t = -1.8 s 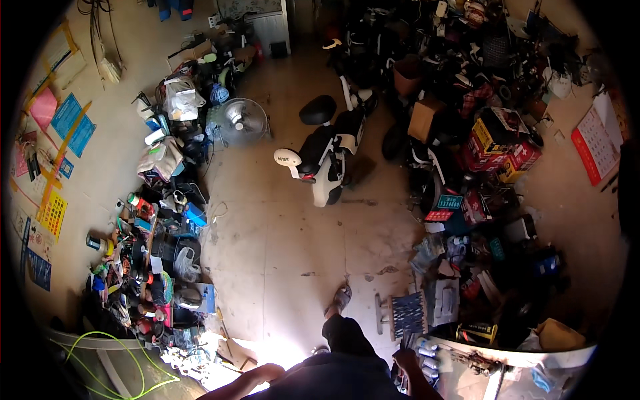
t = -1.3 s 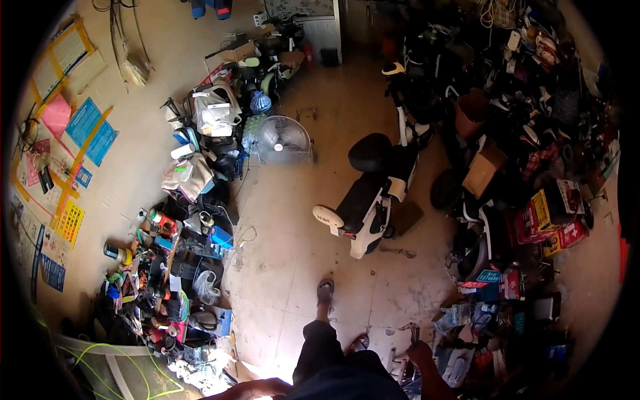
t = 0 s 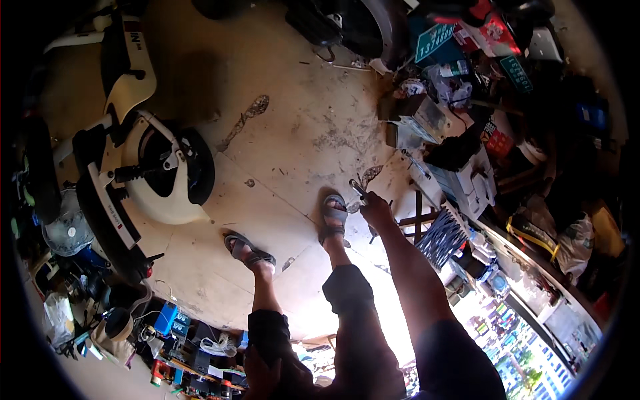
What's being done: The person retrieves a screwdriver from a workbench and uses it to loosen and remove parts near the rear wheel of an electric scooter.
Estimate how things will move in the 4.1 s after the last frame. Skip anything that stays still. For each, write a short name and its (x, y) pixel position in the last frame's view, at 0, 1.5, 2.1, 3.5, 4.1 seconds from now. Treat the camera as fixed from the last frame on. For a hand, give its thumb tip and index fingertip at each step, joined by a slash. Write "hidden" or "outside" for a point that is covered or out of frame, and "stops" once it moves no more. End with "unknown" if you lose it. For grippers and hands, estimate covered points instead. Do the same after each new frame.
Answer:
left hand: (274, 360)/(256, 350) (274, 346)/(255, 336) (228, 339)/(221, 332) (59, 243)/(64, 241) (77, 260)/(81, 262)
right hand: (361, 205)/(365, 198) (345, 275)/(348, 271) (128, 298)/(131, 291) (56, 218)/(52, 197) (72, 236)/(66, 217)

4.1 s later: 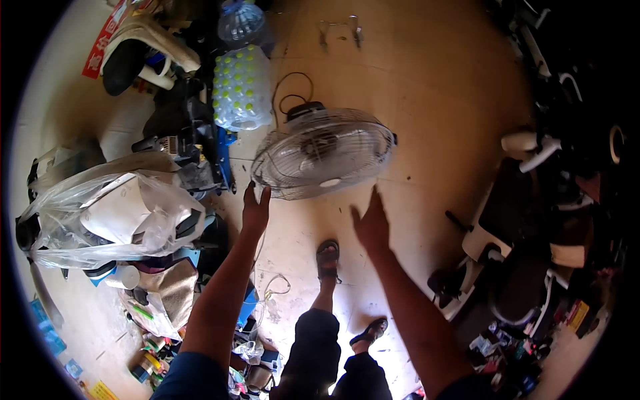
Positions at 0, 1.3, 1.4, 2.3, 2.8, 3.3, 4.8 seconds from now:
small low wooden stool: (490, 269) (490, 269) (490, 269) (488, 273) (442, 344) (397, 362) hidden
left hand: (268, 189)/(251, 182) outside outside (432, 354)/(429, 351) (437, 357)/(434, 355) (447, 349)/(445, 346) (453, 384)/(445, 379)
right hand: (352, 207)/(377, 186) (410, 395)/(407, 395) (421, 389)/(418, 389) (482, 271)/(479, 266) (439, 352)/(441, 346) (395, 362)/(395, 356) (466, 283)/(463, 281)

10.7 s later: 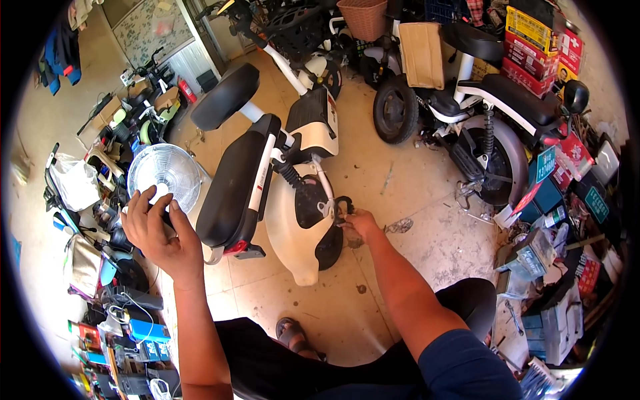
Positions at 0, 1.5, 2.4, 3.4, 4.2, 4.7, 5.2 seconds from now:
left hand: (170, 206)/(170, 198) (307, 263)/(314, 252) (297, 267)/(304, 256) (307, 279)/(313, 270) (334, 300)/(337, 293) (333, 323)/(331, 325) (197, 380)/(202, 380)
right hand: (345, 214)/(344, 213) (349, 215)/(346, 214) (332, 225)/(332, 226) (312, 233)/(308, 233) (369, 242)/(367, 244) (403, 288)/(412, 291) (333, 395)/(360, 367)

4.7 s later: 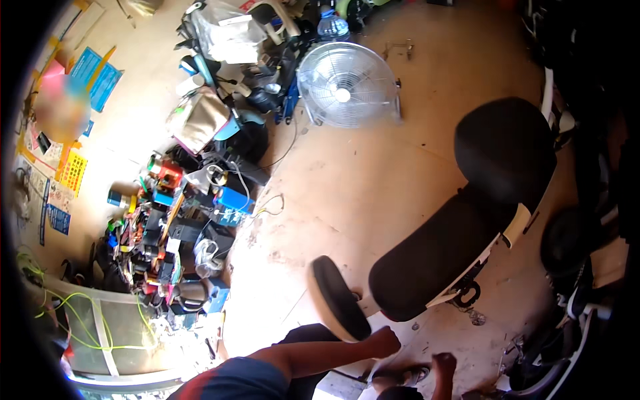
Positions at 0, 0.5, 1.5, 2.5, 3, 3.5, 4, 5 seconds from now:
long screwdriver with red and black handle: hidden hidden hidden hidden hidden hidden (130, 206) (171, 270)
left hand: (378, 349)/(377, 349) (274, 353)/(275, 349) (165, 273)/(171, 275) (172, 222)/(175, 225) (167, 223)/(167, 224) (154, 212)/(153, 206) (131, 209)/(130, 205) (152, 295)/(159, 303)
right hand: (427, 357)/(428, 363) outside (212, 310)/(232, 309) (173, 291)/(185, 291) (161, 277)/(173, 280) (168, 273)/(182, 282) (185, 285)/(201, 288) (164, 286)/(170, 287)

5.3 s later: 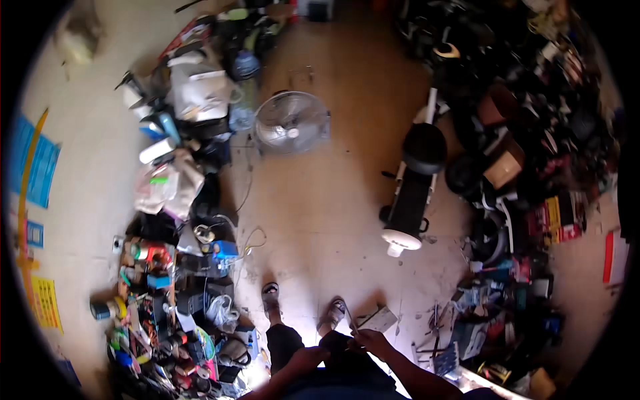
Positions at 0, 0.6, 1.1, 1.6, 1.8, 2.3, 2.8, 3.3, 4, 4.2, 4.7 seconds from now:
long screwdriver with red and black handle: (353, 325) (432, 291) (446, 254) (437, 236) (440, 235) (440, 242) (437, 238) stops
left hand: (326, 357)/(325, 357) (381, 342)/(378, 345) (425, 325)/(422, 327) (435, 238)/(437, 238) (436, 229)/(440, 228) (436, 234)/(439, 234) (432, 232)/(435, 231) stops
right hand: (356, 337)/(351, 338) (428, 302)/(428, 300) (449, 262)/(447, 261) (445, 239)/(442, 240) (447, 237)/(446, 239) (448, 246)/(446, 248) (444, 240)/(441, 242) (444, 241)/(442, 243) (445, 238)/(443, 240) (443, 240)/(442, 240) (441, 244)/(442, 241)

